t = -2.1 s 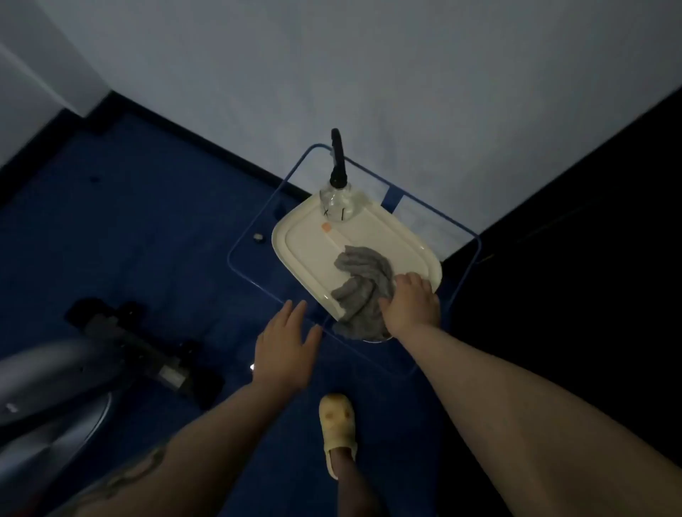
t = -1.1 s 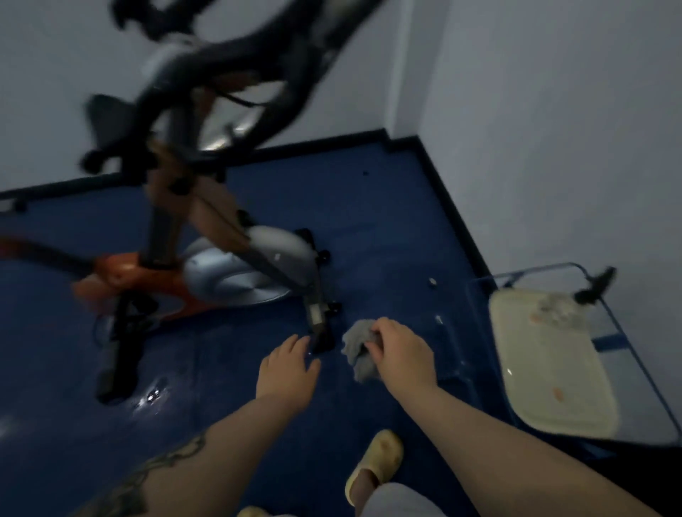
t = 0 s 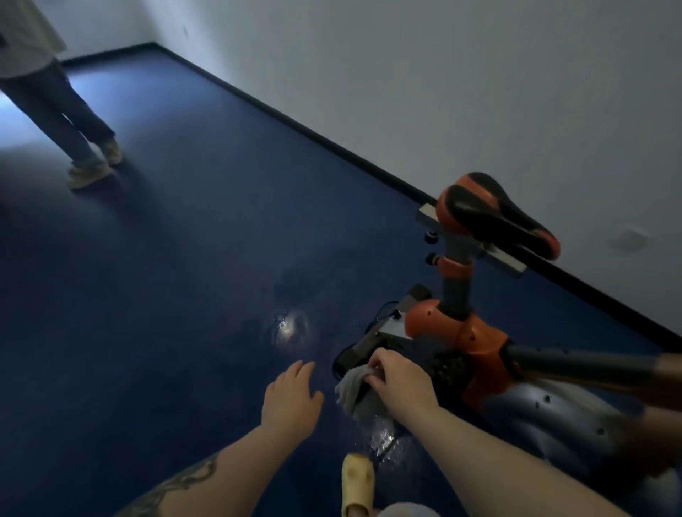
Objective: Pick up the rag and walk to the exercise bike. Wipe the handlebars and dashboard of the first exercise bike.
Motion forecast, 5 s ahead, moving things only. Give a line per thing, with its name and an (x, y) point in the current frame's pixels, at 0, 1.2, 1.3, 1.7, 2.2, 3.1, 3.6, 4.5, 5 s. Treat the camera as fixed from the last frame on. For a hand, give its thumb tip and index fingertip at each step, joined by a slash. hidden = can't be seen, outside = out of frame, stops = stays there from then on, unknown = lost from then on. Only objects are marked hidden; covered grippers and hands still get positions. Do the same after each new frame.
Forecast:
gray cleaning rag: (355, 390) (341, 210) (349, 200) (395, 163) (451, 150) (555, 173) (616, 193) outside outside
left hand: (319, 386)/(310, 355) (299, 188)/(303, 187) (314, 180)/(316, 178) (364, 141)/(369, 141) (431, 121)/(439, 123) (565, 162)/(577, 171) (647, 192)/(659, 206) outside outside
right hand: (364, 374)/(369, 369) (346, 198)/(351, 198) (353, 189)/(357, 189) (399, 156)/(404, 156) (462, 144)/(465, 145) (572, 172)/(573, 172) (637, 195)/(632, 196) outside outside

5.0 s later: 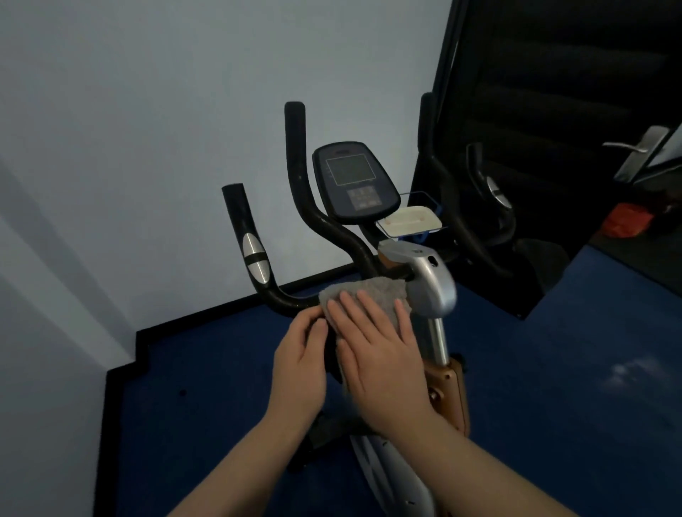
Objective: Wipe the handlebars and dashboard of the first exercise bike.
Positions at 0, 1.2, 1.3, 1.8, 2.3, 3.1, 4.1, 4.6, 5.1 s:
gray cleaning rag: (364, 297) (358, 337) (363, 338) (367, 337) (363, 320) (372, 312) (379, 281) (382, 284) (352, 247)
left hand: (322, 319)/(340, 306) (321, 319)/(348, 312) (323, 321)/(350, 315) (325, 320)/(357, 320) (305, 323)/(345, 327) (340, 295)/(359, 298) (342, 273)/(346, 265) (256, 195)/(259, 174) (266, 194)/(263, 179)
right hand: (344, 336)/(334, 301) (356, 289)/(362, 300) (352, 285)/(362, 302) (382, 310)/(376, 319) (338, 361)/(330, 348) (385, 300)/(379, 302) (391, 300)/(384, 285) (383, 301)/(382, 284) (350, 251)/(351, 233)

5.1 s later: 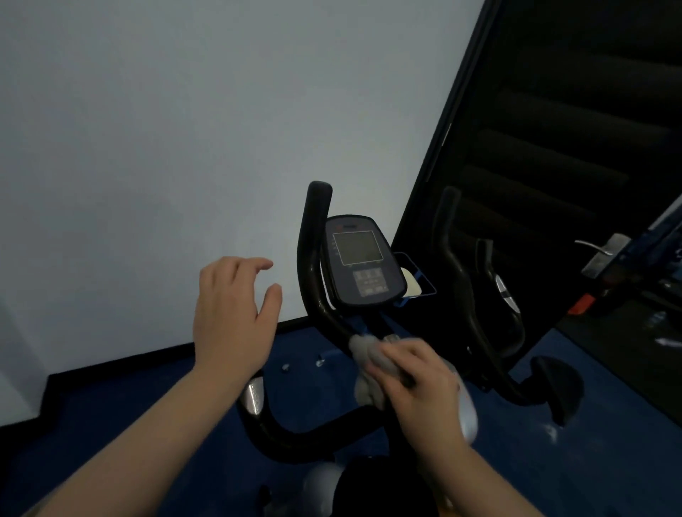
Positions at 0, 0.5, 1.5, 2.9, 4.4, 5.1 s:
gray cleaning rag: (370, 366) (317, 319) (327, 216) (319, 214) (307, 289) (340, 318)
left hand: (270, 285)/(268, 264) (263, 278)/(269, 270) (265, 281)/(269, 281) (265, 287)/(271, 283) (262, 292)/(262, 284) (308, 315)/(324, 281)
right hand: (366, 369)/(370, 348) (316, 310)/(312, 301) (335, 199)/(335, 174) (318, 189)/(312, 174) (286, 289)/(285, 279) (332, 311)/(331, 305)

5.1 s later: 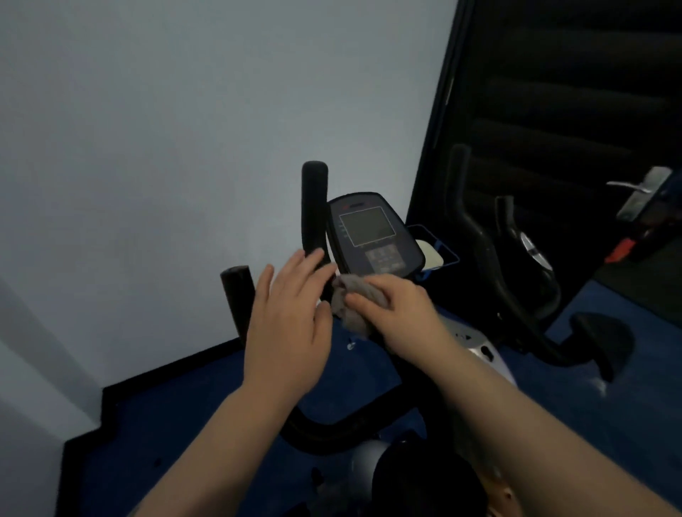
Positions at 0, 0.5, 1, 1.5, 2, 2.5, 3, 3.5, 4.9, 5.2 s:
gray cleaning rag: (355, 302) (417, 339) (404, 342) (428, 333) (448, 339) (430, 354) (421, 350) (410, 344) (364, 414) (314, 456)
left hand: (321, 303)/(333, 266) (319, 304)/(334, 271) (321, 308)/(334, 277) (407, 349)/(409, 321) (407, 351)/(405, 330) (406, 350)/(405, 329) (406, 350)/(406, 329) (375, 338)/(393, 322) (285, 374)/(306, 379) (282, 379)/(300, 378)
right hand: (345, 295)/(345, 289) (407, 333)/(416, 353) (401, 349)/(395, 323) (429, 345)/(422, 329) (438, 368)/(417, 338) (440, 379)/(427, 362) (419, 343)/(412, 348) (407, 362)/(402, 330) (374, 426)/(365, 392) (306, 448)/(322, 442)

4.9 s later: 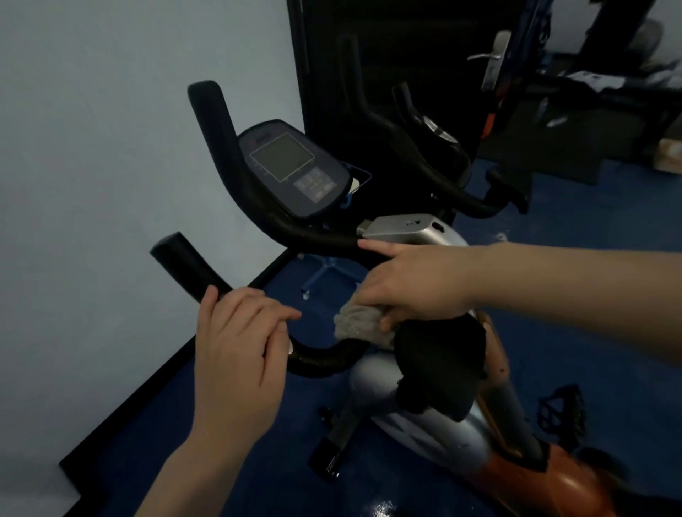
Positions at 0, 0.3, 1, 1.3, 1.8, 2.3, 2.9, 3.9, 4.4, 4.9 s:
gray cleaning rag: (361, 322) (337, 375) (221, 321) (202, 306) (136, 270) (207, 300) (257, 346) (356, 314) (345, 328) (364, 305)
left hand: (276, 320)/(298, 317) (277, 325)/(292, 318) (172, 272)/(196, 241) (144, 266)/(164, 225) (114, 270)/(147, 226) (129, 250)/(172, 226) (254, 286)/(262, 280) (285, 291)/(249, 320) stops
right hand: (375, 326)/(353, 305) (327, 372)/(338, 361) (207, 296)/(247, 304) (206, 310)/(215, 267) (122, 253)/(134, 213) (221, 280)/(230, 279) (276, 324)/(289, 319) (368, 295)/(377, 298) (346, 317)/(361, 317) (375, 289)/(378, 299)

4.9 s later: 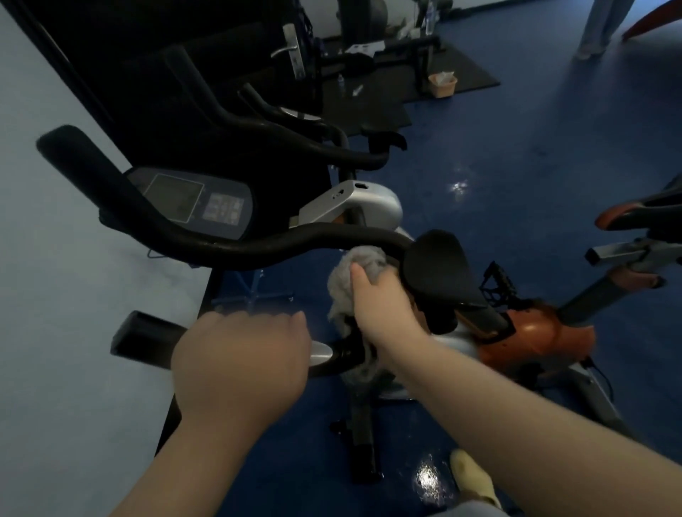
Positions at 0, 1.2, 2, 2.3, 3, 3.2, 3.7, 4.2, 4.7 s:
gray cleaning rag: (351, 281) (266, 358) (155, 339) (128, 379) (218, 356) (291, 359) (314, 352) (350, 283) (353, 298)
left hand: (288, 301)/(268, 358) (153, 299)/(179, 283) (59, 361)/(54, 295) (11, 411)/(17, 334) (141, 308)/(173, 260) (215, 301)/(222, 291) (214, 297)/(225, 308) (290, 299)/(272, 361) (291, 300)/(272, 361)
right hand: (355, 260)/(357, 271) (261, 338)/(259, 273) (138, 305)/(128, 322) (61, 358)/(82, 370) (225, 364)/(243, 336) (308, 332)/(321, 340) (328, 358)/(367, 288) (348, 268)/(376, 259) (343, 303)/(360, 258)

